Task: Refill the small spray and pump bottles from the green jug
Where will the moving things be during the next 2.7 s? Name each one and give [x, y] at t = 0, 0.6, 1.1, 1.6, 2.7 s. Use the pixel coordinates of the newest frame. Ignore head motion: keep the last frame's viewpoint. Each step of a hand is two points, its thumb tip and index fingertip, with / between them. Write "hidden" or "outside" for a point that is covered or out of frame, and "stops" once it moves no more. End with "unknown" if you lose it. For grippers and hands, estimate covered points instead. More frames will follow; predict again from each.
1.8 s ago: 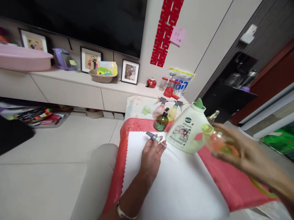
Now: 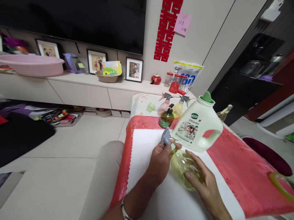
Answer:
ribbed yellow spray bottle: [185, 168] [181, 166] [181, 164] [182, 160] [182, 166]
grey trigger spray head with tube: [167, 139] [160, 136] [160, 134] [159, 135] [161, 135]
left hand: [172, 143]/[174, 142] [165, 139]/[166, 138] [161, 137]/[165, 137] [163, 138]/[166, 139] [166, 140]/[168, 140]
right hand: [186, 170]/[186, 152] [199, 155]/[186, 152] [180, 172]/[198, 150] [196, 163]/[197, 149] [199, 161]/[182, 157]

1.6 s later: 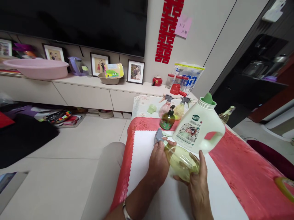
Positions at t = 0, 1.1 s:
right hand: [198, 165]/[199, 151] [201, 163]/[184, 159]

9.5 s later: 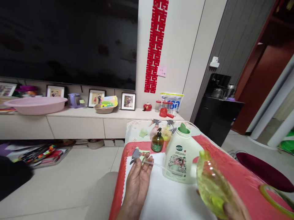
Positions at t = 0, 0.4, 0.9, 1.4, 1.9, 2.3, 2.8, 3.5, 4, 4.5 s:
dimpled yellow spray bottle: hidden [212, 140] [209, 127] [203, 120] [198, 118] [201, 120] [225, 170] [187, 192] [173, 191] [170, 195]
grey trigger spray head with tube: [138, 156] [145, 163] [146, 163] [146, 164] [146, 163] [146, 164] [140, 161] [146, 162] stops
left hand: [140, 159]/[142, 155] [148, 165]/[148, 163] [149, 166]/[150, 164] [150, 166]/[151, 165] [150, 166]/[151, 165] [150, 166]/[151, 165] [144, 163]/[145, 162] [150, 165]/[152, 164] [152, 168]/[154, 165] [153, 170]/[154, 166]

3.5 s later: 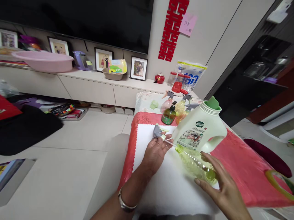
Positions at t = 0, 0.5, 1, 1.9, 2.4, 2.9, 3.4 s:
dimpled yellow spray bottle: [197, 164] [184, 161] [181, 163] [179, 158] [179, 158] [182, 158] [182, 159]
left hand: [163, 135]/[164, 134] [166, 139]/[168, 136] [168, 140]/[168, 137] [160, 136]/[160, 134] [163, 138]/[164, 135] stops
right hand: [198, 176]/[202, 154] [184, 170]/[192, 151] [198, 161]/[188, 151] [195, 163]/[189, 153] [193, 159]/[183, 156] [194, 164]/[191, 154] [189, 169]/[191, 153]

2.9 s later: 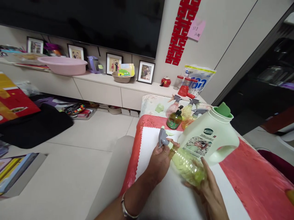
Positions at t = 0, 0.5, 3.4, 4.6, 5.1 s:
dimpled yellow spray bottle: [188, 166] [188, 168] [176, 131] stops
grey trigger spray head with tube: [164, 138] [163, 137] [182, 113] stops
right hand: [202, 175]/[197, 162] [197, 180]/[199, 162] [198, 178]/[195, 167] [182, 170]/[175, 183] [181, 170]/[175, 184]

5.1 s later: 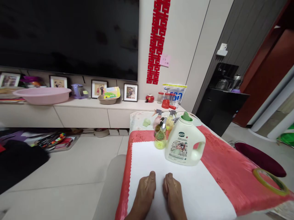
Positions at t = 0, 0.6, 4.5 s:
dimpled yellow spray bottle: [160, 139] [160, 139] [170, 169]
grey trigger spray head with tube: [163, 123] [163, 123] [153, 141]
left hand: [155, 169]/[152, 190] [155, 168]/[153, 192] [157, 148]/[157, 144]

